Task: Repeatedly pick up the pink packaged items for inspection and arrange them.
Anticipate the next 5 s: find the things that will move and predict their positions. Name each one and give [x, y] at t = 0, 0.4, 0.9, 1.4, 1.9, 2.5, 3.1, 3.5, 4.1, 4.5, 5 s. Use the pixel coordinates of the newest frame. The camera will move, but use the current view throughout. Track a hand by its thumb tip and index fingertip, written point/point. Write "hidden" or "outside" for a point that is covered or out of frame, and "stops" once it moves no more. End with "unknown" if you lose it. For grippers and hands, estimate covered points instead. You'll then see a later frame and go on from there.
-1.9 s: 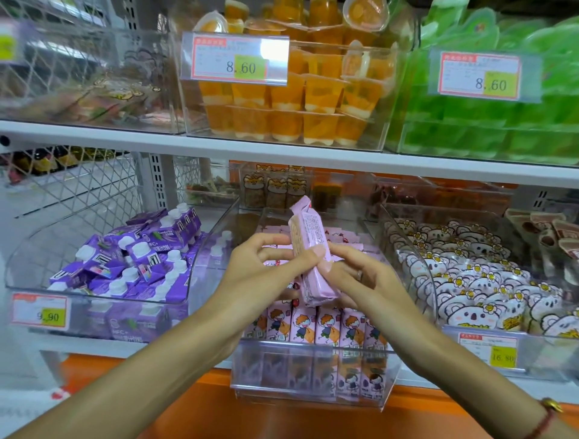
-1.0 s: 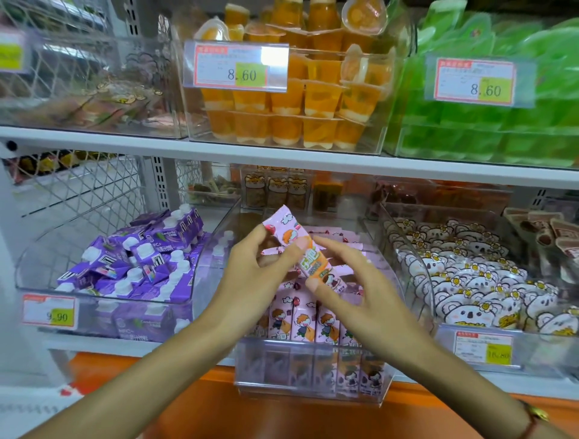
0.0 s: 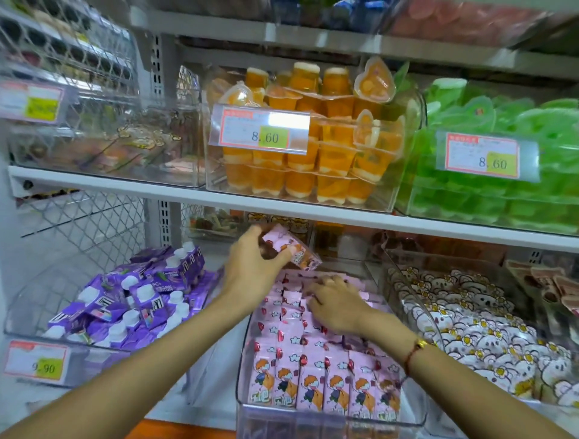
pink cartoon snack packet: [291, 247] [304, 272] [307, 292] hidden hidden hidden hidden hidden hidden hidden hidden
pink cartoon snack packet: hidden hidden hidden [310, 280] [295, 294] [335, 303] [331, 306] [329, 307] [325, 302] [329, 311] [319, 281]
left hand: [295, 246]/[281, 235] [311, 271]/[303, 246] [308, 280]/[313, 279] [314, 255]/[311, 254] [283, 260]/[286, 259] [332, 341]/[331, 302] [335, 329]/[328, 297] [333, 313]/[333, 292] [327, 321]/[323, 292] [325, 331]/[327, 296] [325, 302]/[291, 247]
right hand: [308, 294]/[305, 289] [308, 300]/[301, 289] [313, 332]/[310, 301] [316, 330]/[306, 317] [326, 302]/[316, 284] [331, 302]/[325, 296] [332, 306]/[331, 291] [337, 301]/[334, 293] [333, 314]/[331, 280] [329, 336]/[334, 300] [344, 301]/[331, 280]

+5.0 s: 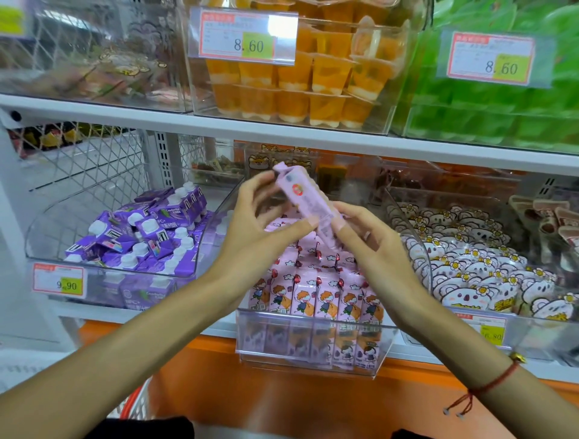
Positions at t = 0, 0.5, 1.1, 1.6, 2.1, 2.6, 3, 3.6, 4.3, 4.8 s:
pink cartoon snack packet: [309, 205] [300, 200] [292, 207] [309, 217] hidden hidden hidden hidden hidden hidden
pink cartoon snack packet: hidden hidden hidden hidden hidden [305, 222] [282, 204] [318, 224] [316, 218] [316, 225]
left hand: [314, 223]/[282, 174] [296, 198]/[278, 171] [298, 207]/[281, 190] [313, 214]/[313, 196] [311, 235]/[311, 234] [307, 194]/[306, 194] [272, 166]/[272, 169] [291, 218]/[296, 189] [304, 230]/[311, 213] [318, 225]/[311, 215]
right hand: [333, 223]/[322, 204] [342, 210]/[323, 204] [307, 239]/[302, 229] [308, 246]/[300, 226] [311, 261]/[304, 239] [311, 259]/[303, 243] [311, 257]/[304, 243] [313, 214]/[310, 212] [326, 210]/[318, 198] [325, 209]/[322, 206]

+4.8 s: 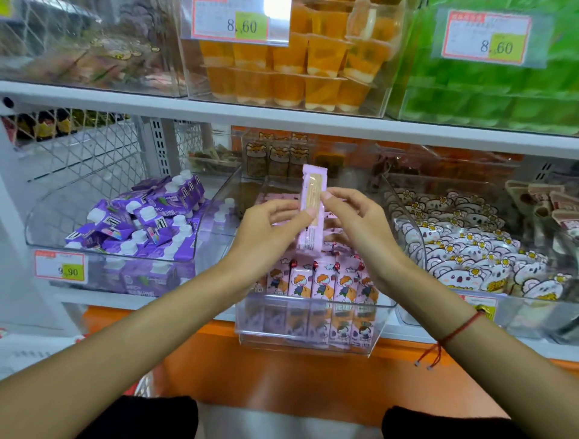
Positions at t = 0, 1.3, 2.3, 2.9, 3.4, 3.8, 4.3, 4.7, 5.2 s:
pink cartoon snack packet: [312, 210] [311, 202] [305, 204] [302, 201] [301, 200] [312, 205] [291, 186] [294, 192] [303, 217]
left hand: [315, 210]/[308, 200] [321, 218]/[305, 184] [305, 193]/[300, 160] [301, 192]/[297, 177] [299, 192]/[304, 176] [315, 194]/[318, 186] [284, 170]/[274, 162] [283, 179]/[281, 169] [305, 217]/[309, 207]
right hand: [322, 193]/[318, 192] [326, 188]/[324, 190] [309, 209]/[315, 181] [309, 242]/[309, 226] [307, 241]/[305, 225] [309, 242]/[307, 221] [302, 235]/[309, 214] [297, 240]/[303, 229] [299, 242]/[303, 227]

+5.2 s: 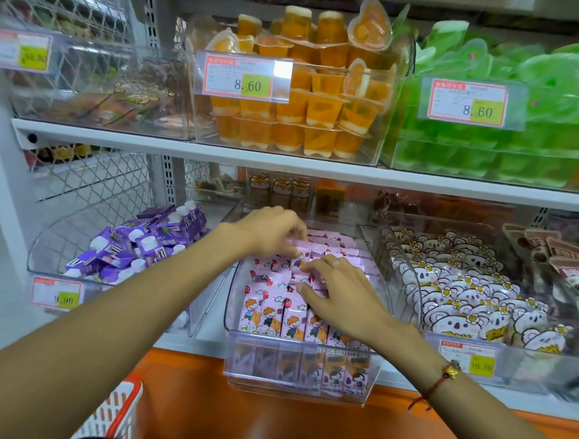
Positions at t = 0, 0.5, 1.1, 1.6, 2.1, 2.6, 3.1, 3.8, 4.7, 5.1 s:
pink cartoon snack packet: hidden hidden [287, 232] [294, 250] [317, 253] [310, 247] [305, 243] [304, 249] [306, 253] [301, 221]
left hand: [302, 254]/[306, 243] [310, 254]/[311, 258] [268, 196]/[272, 192] [282, 214]/[287, 208] [315, 287]/[312, 246] [297, 264]/[306, 240] [308, 252]/[297, 230] [293, 262]/[302, 234] [300, 243]/[302, 245] [299, 238]/[292, 209]
right hand: [294, 279]/[299, 263] [298, 293]/[294, 263] [298, 301]/[290, 281] [286, 259]/[285, 240] [306, 250]/[301, 251] [320, 245]/[318, 231] [318, 243]/[315, 227] [305, 265]/[304, 238] [315, 245]/[305, 242] [308, 246]/[309, 215]

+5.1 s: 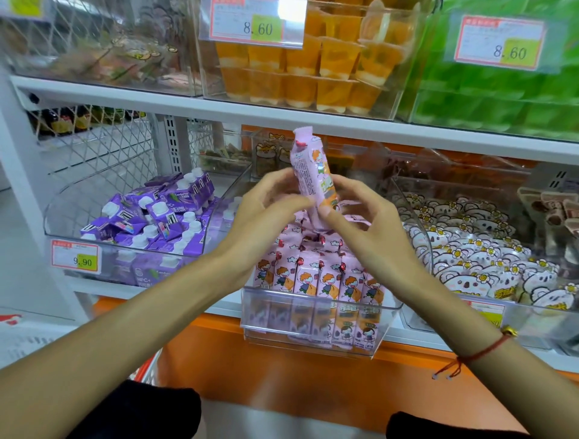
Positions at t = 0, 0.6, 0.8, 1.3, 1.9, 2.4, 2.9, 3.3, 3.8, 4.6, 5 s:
pink cartoon snack packet: [315, 179] [299, 209] [302, 216] [313, 223] hidden hidden hidden hidden hidden hidden hidden
pink cartoon snack packet: hidden hidden hidden hidden hidden [303, 211] [308, 228] [324, 228] [327, 219] [332, 227] [323, 211]
left hand: [313, 197]/[305, 168] [306, 208]/[305, 178] [310, 214]/[316, 184] [318, 220]/[324, 203] [317, 243]/[318, 238] [298, 170]/[301, 173] [297, 183]/[303, 184] [304, 218]/[313, 194] [327, 239]/[321, 209] [337, 226]/[331, 220] [323, 227]/[331, 199]
right hand: [322, 205]/[323, 174] [310, 251]/[312, 238] [304, 261]/[309, 242] [304, 262]/[308, 240] [317, 256]/[312, 234] [313, 266]/[303, 253] [306, 232]/[306, 206] [320, 221]/[322, 217] [338, 211]/[333, 201] [336, 209]/[330, 205] [333, 219]/[332, 197]

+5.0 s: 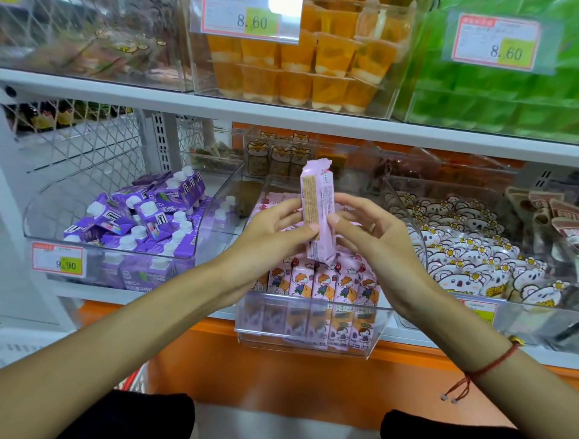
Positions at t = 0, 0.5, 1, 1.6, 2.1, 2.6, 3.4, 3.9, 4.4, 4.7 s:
pink cartoon snack packet: [318, 211] [315, 203] [341, 207] [308, 202] [294, 219] [305, 246] hidden hidden hidden hidden
pink cartoon snack packet: [299, 298] [299, 298] [299, 298] [299, 298] [299, 298] [299, 298] [299, 298] [300, 225] [320, 236] [324, 228]
left hand: [319, 227]/[327, 199] [320, 221]/[321, 183] [336, 229]/[337, 197] [305, 195]/[284, 164] [294, 212]/[298, 183] [308, 250]/[318, 231] [310, 280]/[315, 253] [294, 206]/[296, 180] [307, 214]/[304, 181] [336, 247]/[321, 215]
right hand: [329, 219]/[327, 197] [357, 198]/[327, 197] [349, 197]/[351, 188] [323, 220]/[322, 201] [302, 268]/[300, 241] [304, 278]/[304, 252] [316, 272]/[313, 248] [323, 259]/[316, 246] [316, 228]/[313, 221] [319, 224]/[322, 221]

